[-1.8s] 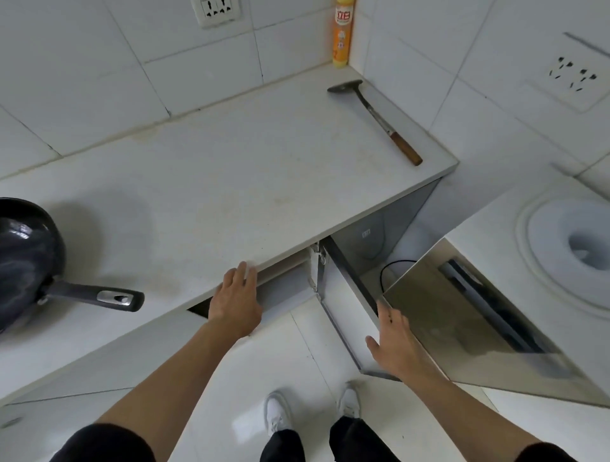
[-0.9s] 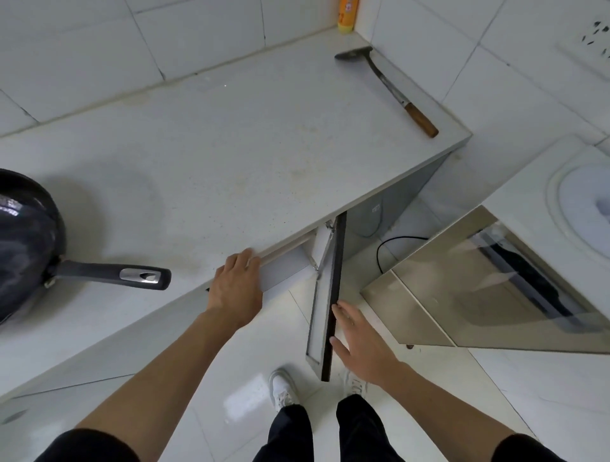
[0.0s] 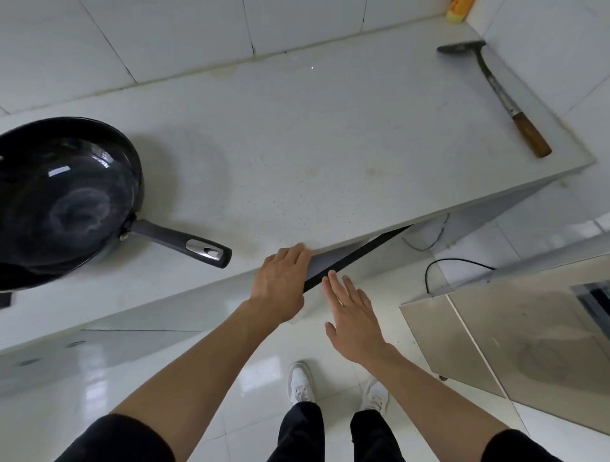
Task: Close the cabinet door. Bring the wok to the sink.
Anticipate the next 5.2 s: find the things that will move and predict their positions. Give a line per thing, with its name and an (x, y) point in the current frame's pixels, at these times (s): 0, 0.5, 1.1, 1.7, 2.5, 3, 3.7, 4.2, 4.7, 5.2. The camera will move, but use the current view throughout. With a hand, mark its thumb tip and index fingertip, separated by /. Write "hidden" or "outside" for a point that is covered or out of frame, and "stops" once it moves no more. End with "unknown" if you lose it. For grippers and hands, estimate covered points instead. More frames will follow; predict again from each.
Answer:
grey cabinet door with black edge: (353, 264) (340, 262) (342, 265) (339, 266) (334, 271) (334, 271) (334, 271) (334, 271) (334, 271) hidden
black wok with long handle: (57, 202) (57, 202) (57, 202) (57, 202) (57, 202) (57, 202) (57, 202) (57, 202) outside outside
left hand: (294, 284)/(308, 249) (280, 304)/(282, 269) (277, 305)/(287, 280) (277, 303)/(288, 272) (295, 297)/(302, 254) (253, 286)/(246, 229) outside outside (2, 284)/outside outside
right hand: (327, 321)/(327, 278) (319, 307)/(320, 264) (322, 297)/(322, 276) (304, 305)/(311, 262) (326, 297)/(331, 260) (318, 267)/(307, 220) (71, 333)/(40, 276) (151, 265)/(97, 241) (193, 232)/(153, 219) (162, 204)/(139, 183)

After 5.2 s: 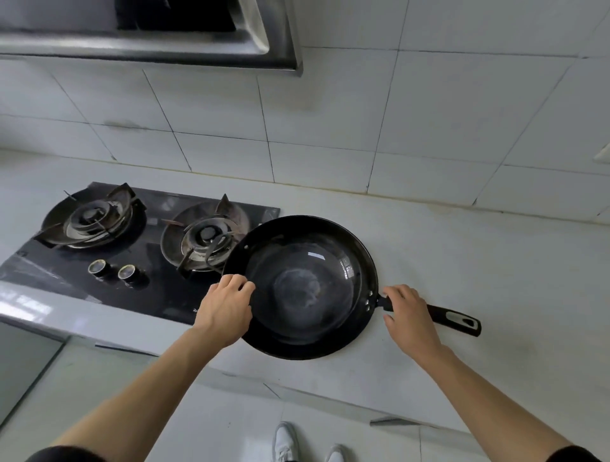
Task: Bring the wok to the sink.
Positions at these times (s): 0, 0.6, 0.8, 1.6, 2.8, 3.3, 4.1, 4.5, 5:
black wok with long handle: (300, 286) (300, 292) (300, 293) (299, 294) (250, 305) (104, 386) outside outside outside
left hand: (249, 305)/(253, 285) (214, 274)/(249, 230) (214, 272)/(254, 233) (219, 273)/(258, 228) (141, 374)/(157, 283) outside outside outside outside
right hand: (390, 322)/(381, 298) (392, 322)/(373, 282) (392, 324)/(372, 282) (383, 310)/(368, 271) (355, 249)/(318, 237) (202, 276)/(148, 273) outside outside outside

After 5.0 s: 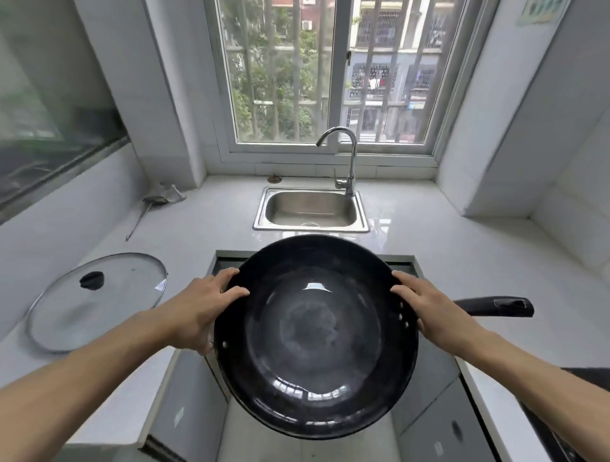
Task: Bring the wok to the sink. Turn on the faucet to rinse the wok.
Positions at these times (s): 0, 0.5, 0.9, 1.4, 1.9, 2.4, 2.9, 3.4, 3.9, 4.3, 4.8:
black wok with long handle: (315, 336) (301, 253) (314, 223) (313, 203) (302, 198) (307, 201) (307, 203) (307, 199) stops
left hand: (217, 349)/(253, 288) (228, 258)/(258, 219) (255, 226)/(277, 198) (263, 205)/(279, 181) (260, 198)/(275, 180) (269, 197)/(282, 183) (270, 198)/(284, 184) (272, 197)/(285, 182) (280, 186)/(290, 176) (292, 185)/(297, 178) (290, 185)/(294, 179)
right hand: (415, 318)/(389, 293) (383, 244)/(365, 228) (383, 216)/(366, 204) (370, 198)/(355, 189) (357, 193)/(343, 187) (354, 203)/(342, 195) (351, 205)/(340, 198) (346, 192)/(335, 186) (334, 183)/(335, 177) (338, 189)/(338, 177) (338, 190)/(335, 175)

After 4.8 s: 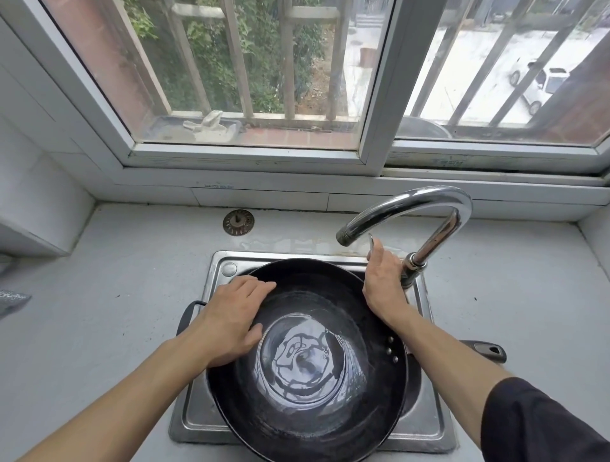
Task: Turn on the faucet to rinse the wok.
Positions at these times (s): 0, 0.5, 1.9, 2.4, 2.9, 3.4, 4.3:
black wok with long handle: (306, 362) (307, 363) (309, 365) (308, 365) (305, 362) (305, 361) (326, 374)
chrome faucet lever: (371, 250) (369, 251) (369, 250) (373, 259) stops
left hand: (259, 323)/(272, 283) (258, 324)/(268, 279) (248, 334)/(258, 298) (212, 349)/(234, 294) (211, 364)/(232, 300) (211, 364)/(235, 297) (217, 384)/(244, 307)
right hand: (378, 277)/(375, 240) (378, 277)/(372, 242) (381, 280)/(373, 242) (378, 292)/(373, 257) (422, 368)/(397, 330) (412, 358)/(394, 329) (461, 362)/(427, 337)

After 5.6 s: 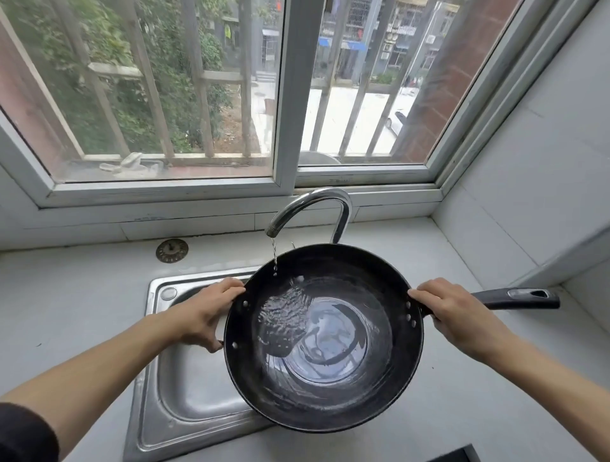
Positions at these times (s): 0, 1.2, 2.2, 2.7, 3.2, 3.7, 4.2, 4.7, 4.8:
black wok with long handle: (324, 337) (269, 328) (197, 341) (218, 315) (229, 298) (227, 277) (219, 269) (198, 261) (202, 260)
left hand: (224, 349)/(248, 291) (160, 352)/(185, 282) (49, 412)/(80, 318) (87, 385)/(111, 296) (110, 363)/(128, 285) (111, 329)/(130, 263) (102, 313)/(118, 250) (74, 299)/(91, 239) (81, 294)/(95, 238)
right hand: (446, 318)/(411, 294) (386, 317)/(358, 292) (304, 296)/(282, 280) (318, 280)/(303, 264) (328, 276)/(310, 261) (325, 275)/(309, 255) (316, 276)/(303, 252) (296, 271)/(288, 247) (298, 270)/(291, 247)

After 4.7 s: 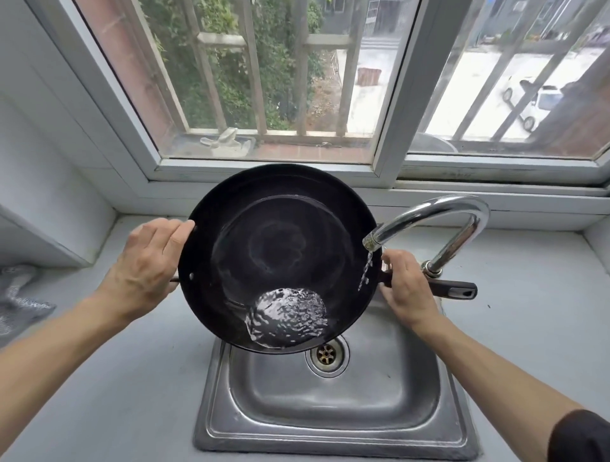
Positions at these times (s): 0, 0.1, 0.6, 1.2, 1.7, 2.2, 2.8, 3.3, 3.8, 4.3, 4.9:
black wok with long handle: (280, 258) (284, 257) (311, 259) (335, 261) (369, 270) (375, 261) (373, 264) (403, 293) (436, 318) (451, 343) (425, 334)
left hand: (165, 278)/(183, 222) (171, 274)/(187, 221) (209, 284)/(218, 227) (240, 273)/(246, 222) (272, 257)/(274, 223) (286, 245)/(281, 212) (291, 253)/(279, 216) (312, 261)/(305, 232) (338, 283)/(333, 241) (354, 306)/(349, 259) (317, 301)/(330, 255)
right hand: (386, 283)/(382, 256) (389, 283)/(385, 256) (421, 290)/(415, 267) (456, 306)/(444, 278) (494, 327)/(485, 296) (499, 332)/(492, 304) (494, 335)/(486, 307) (544, 368)/(524, 335) (596, 416)/(564, 370) outside/(591, 393) (586, 442)/(568, 386)

